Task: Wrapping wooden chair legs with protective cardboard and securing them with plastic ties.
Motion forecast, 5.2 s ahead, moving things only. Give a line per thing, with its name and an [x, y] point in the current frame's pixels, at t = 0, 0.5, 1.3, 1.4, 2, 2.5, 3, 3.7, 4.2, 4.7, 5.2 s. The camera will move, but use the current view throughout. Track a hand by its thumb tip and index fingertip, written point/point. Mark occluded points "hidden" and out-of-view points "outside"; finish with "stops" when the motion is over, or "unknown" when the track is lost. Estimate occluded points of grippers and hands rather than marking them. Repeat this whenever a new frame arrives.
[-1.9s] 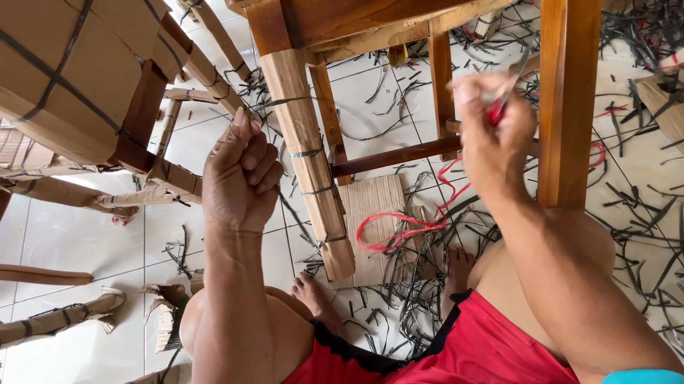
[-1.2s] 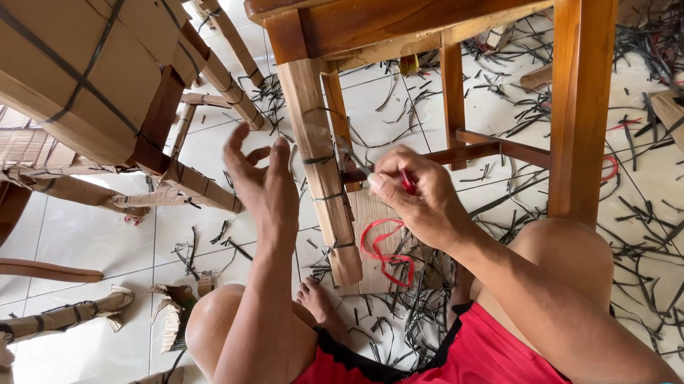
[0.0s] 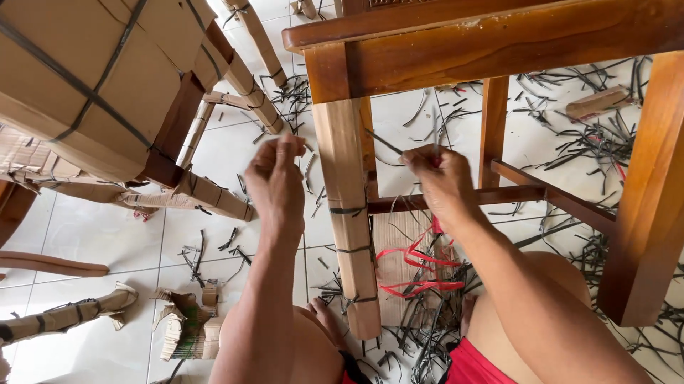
red utility knife with red string: [437, 171] [391, 183] [419, 171] [418, 166] [353, 179] [350, 177] [411, 153] [379, 163] [394, 156] [399, 149] [370, 134]
black plastic tie strip: [383, 143] [366, 159] [361, 136] [311, 121] [330, 126] [307, 144] [324, 162] [332, 170] [338, 165] [337, 159] [336, 148]
left hand: [281, 130]/[300, 142] [343, 159]/[348, 159] [274, 115]/[287, 120] [267, 107]/[282, 110] [340, 145]/[335, 111] [333, 160]/[355, 165] [342, 146]/[350, 151] [329, 148]/[333, 149] [325, 139]/[337, 133] [316, 140]/[323, 126] [327, 141]/[332, 133]
right hand: [405, 158]/[409, 164] [360, 154]/[364, 167] [391, 149]/[382, 147] [388, 148]/[376, 144] [330, 166]/[323, 152] [332, 168]/[329, 163] [380, 133]/[374, 112] [354, 156]/[356, 166] [363, 144]/[361, 156] [374, 138]/[364, 131] [344, 134]/[336, 127]

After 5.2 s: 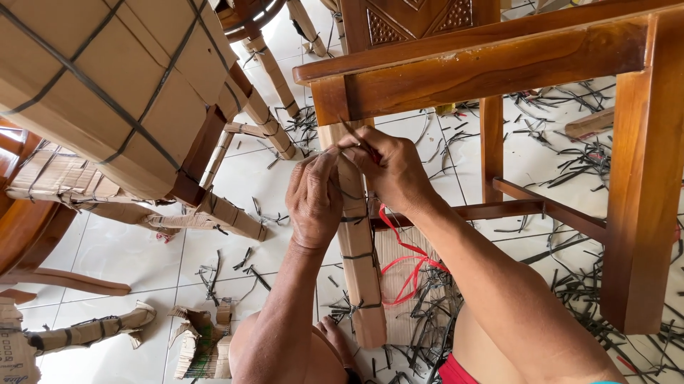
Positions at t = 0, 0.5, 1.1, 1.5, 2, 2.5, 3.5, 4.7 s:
red utility knife with red string: [371, 153] [392, 156] [401, 158] [400, 152] [377, 157] [387, 149] [389, 151] [380, 191]
black plastic tie strip: [340, 165] [326, 160] [317, 176] [321, 178] [324, 175] [321, 174] [355, 170] [342, 174]
left hand: [331, 159]/[336, 152] [319, 155]/[320, 155] [301, 154]/[316, 168] [292, 148]/[310, 164] [287, 145]/[305, 160] [289, 158]/[290, 162] [352, 166]/[357, 174] [344, 168]/[340, 177]
right hand: [348, 153]/[340, 147] [375, 144]/[386, 154] [372, 145]/[371, 159] [371, 136]/[373, 151] [348, 149]/[357, 164] [362, 144]/[365, 155] [365, 146]/[367, 158] [345, 182]/[340, 170]

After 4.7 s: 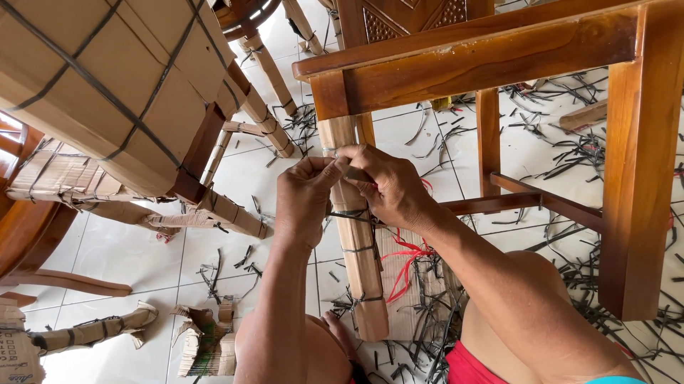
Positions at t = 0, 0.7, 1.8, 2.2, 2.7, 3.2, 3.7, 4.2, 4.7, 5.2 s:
red utility knife with red string: [379, 181] [379, 176] [390, 143] [377, 165] [378, 159] [375, 184] [360, 162] [365, 182] [360, 219] [383, 188]
black plastic tie strip: [342, 165] [333, 158] [329, 153] [335, 158] [325, 159] [328, 162] [332, 165] [328, 218] [323, 241] [338, 225]
left hand: [344, 160]/[340, 169] [329, 163]/[334, 162] [315, 158]/[305, 140] [337, 164]/[335, 137] [314, 156]/[321, 164] [315, 163]/[321, 180] [330, 167]/[335, 184] [290, 165]/[308, 176] [264, 172]/[290, 176] [286, 175]/[335, 192]
right hand: [344, 172]/[339, 161] [356, 168]/[356, 162] [373, 134]/[377, 143] [351, 154]/[353, 165] [371, 153]/[381, 174] [365, 187]/[371, 183] [342, 166]/[354, 156] [333, 177]/[326, 173] [332, 233]/[330, 237] [351, 183]/[339, 169]

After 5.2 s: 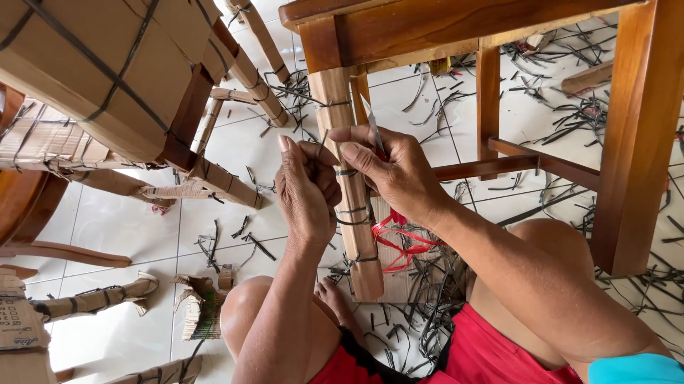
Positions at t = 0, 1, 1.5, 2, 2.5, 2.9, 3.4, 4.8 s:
red utility knife with red string: [381, 153] [422, 147] [415, 166] [436, 155] [411, 187] [420, 165] [376, 205] [397, 145]
black plastic tie strip: [333, 192] [371, 164] [367, 164] [380, 142] [368, 162] [362, 145] [344, 176] [350, 164]
left hand: [278, 139]/[331, 158] [374, 148]/[380, 149] [360, 140]/[355, 152] [314, 143]/[319, 149] [350, 158]/[355, 164] [288, 135]/[303, 141] [327, 149]/[339, 156] [351, 180]/[330, 162]
right hand: [347, 147]/[334, 133] [396, 110]/[372, 116] [376, 159]/[371, 162] [400, 144]/[401, 151] [372, 158]/[379, 167] [386, 139]/[393, 151] [346, 199]/[347, 211] [371, 129]/[366, 146]

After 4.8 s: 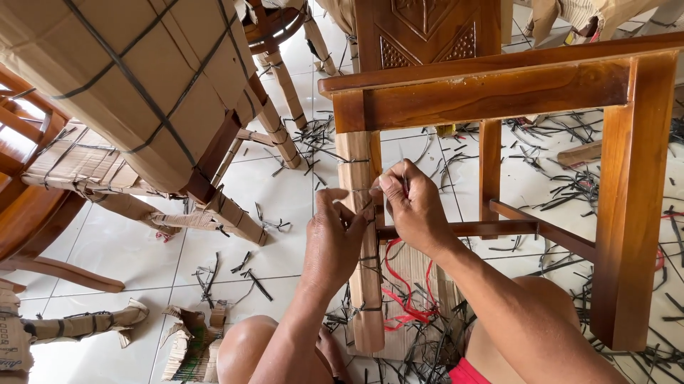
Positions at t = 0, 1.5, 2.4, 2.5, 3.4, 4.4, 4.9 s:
red utility knife with red string: [407, 190] [396, 205] [405, 209] [401, 211] [400, 198] [417, 193] [411, 193]
black plastic tie strip: [363, 203] [361, 201] [363, 203] [364, 204] [357, 192] [353, 188] [359, 189]
left hand: [362, 216]/[345, 198] [352, 196]/[352, 191] [359, 190]/[363, 202] [357, 192]/[359, 202] [356, 191]/[354, 198] [327, 182]/[339, 194] [351, 181]/[358, 190]
right hand: [385, 174]/[380, 188] [375, 205]/[374, 205] [374, 205]/[376, 215] [372, 211]/[379, 220] [379, 195]/[367, 189] [397, 172]/[395, 182] [398, 168]/[399, 176]

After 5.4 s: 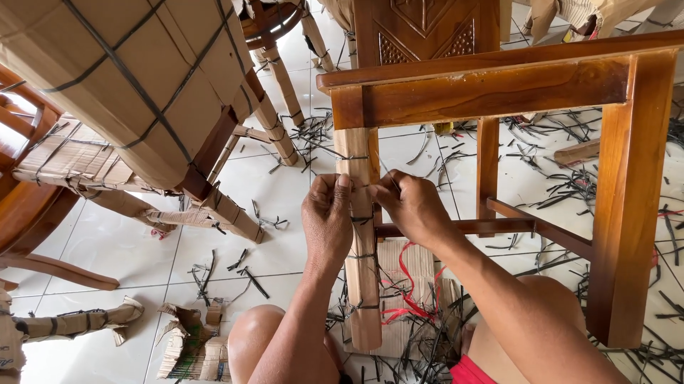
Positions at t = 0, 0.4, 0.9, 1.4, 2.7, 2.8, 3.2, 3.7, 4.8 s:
red utility knife with red string: [398, 193] [401, 197] [403, 189] [408, 194] [410, 201] [410, 201] [405, 205] [408, 211] [419, 204]
black plastic tie strip: [357, 188] [355, 188] [373, 184] [352, 181] [376, 192] stops
left hand: [345, 178]/[354, 186] [342, 178]/[352, 187] [368, 171]/[375, 186] [328, 166]/[344, 175] [375, 197]/[379, 193] [373, 195]/[376, 189] [378, 186]/[377, 192] [371, 195]/[374, 196] [374, 208]/[383, 203]
right hand: [376, 190]/[376, 197] [380, 175]/[377, 191] [393, 163]/[394, 175] [391, 167]/[394, 181] [389, 191]/[386, 193] [387, 191]/[384, 192] [383, 198]/[383, 200] [382, 200]/[384, 209] [402, 173]/[403, 178]

